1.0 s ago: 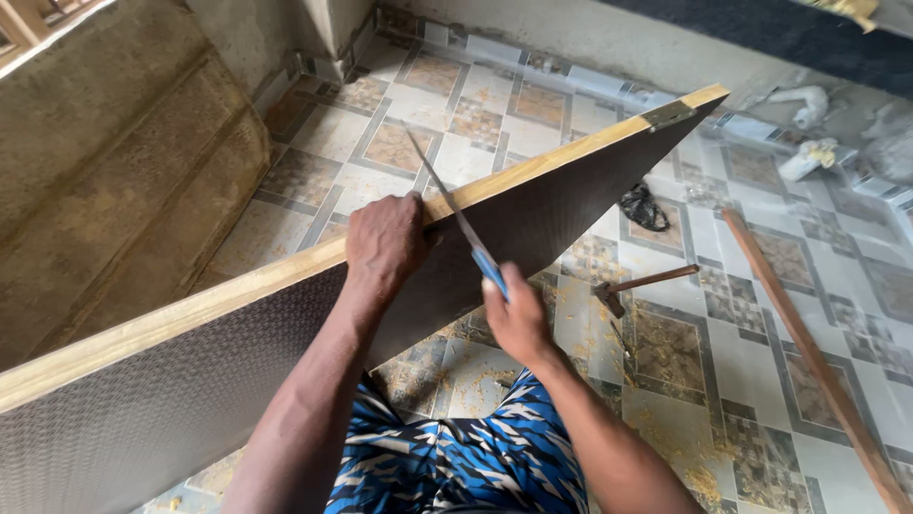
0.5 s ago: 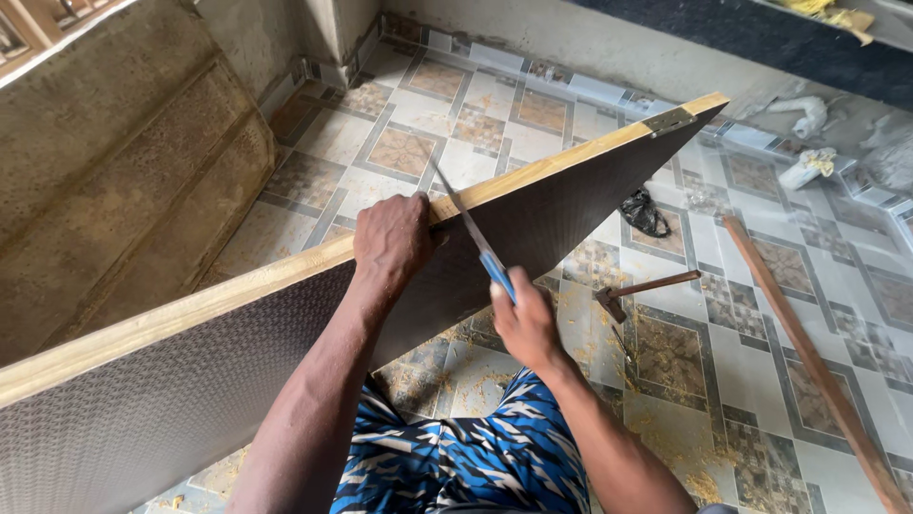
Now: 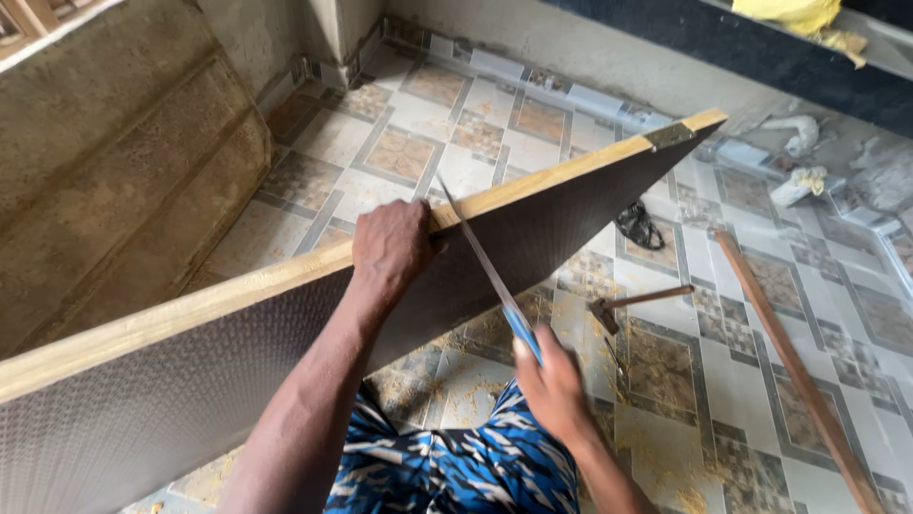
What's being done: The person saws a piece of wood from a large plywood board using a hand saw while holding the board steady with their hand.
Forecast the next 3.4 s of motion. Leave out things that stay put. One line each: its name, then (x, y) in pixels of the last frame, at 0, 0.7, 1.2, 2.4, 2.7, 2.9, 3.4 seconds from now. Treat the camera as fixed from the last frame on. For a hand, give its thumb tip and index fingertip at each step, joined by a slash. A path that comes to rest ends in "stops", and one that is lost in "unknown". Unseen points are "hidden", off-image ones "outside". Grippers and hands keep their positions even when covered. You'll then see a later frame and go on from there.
hand saw with blue handle: (498, 286) (472, 237) (482, 249) (489, 247) (584, 311) (613, 302) (576, 421)
left hand: (446, 236)/(418, 221) (445, 240)/(414, 226) (444, 241)/(415, 227) (363, 270)/(327, 259) (362, 268)/(326, 261) (367, 272)/(332, 254) (361, 251)/(321, 227)
right hand: (521, 345)/(520, 353) (491, 292)/(498, 303) (500, 305)/(502, 317) (509, 300)/(515, 311) (587, 389)/(581, 385) (632, 397)/(623, 385) (605, 494)/(602, 484)

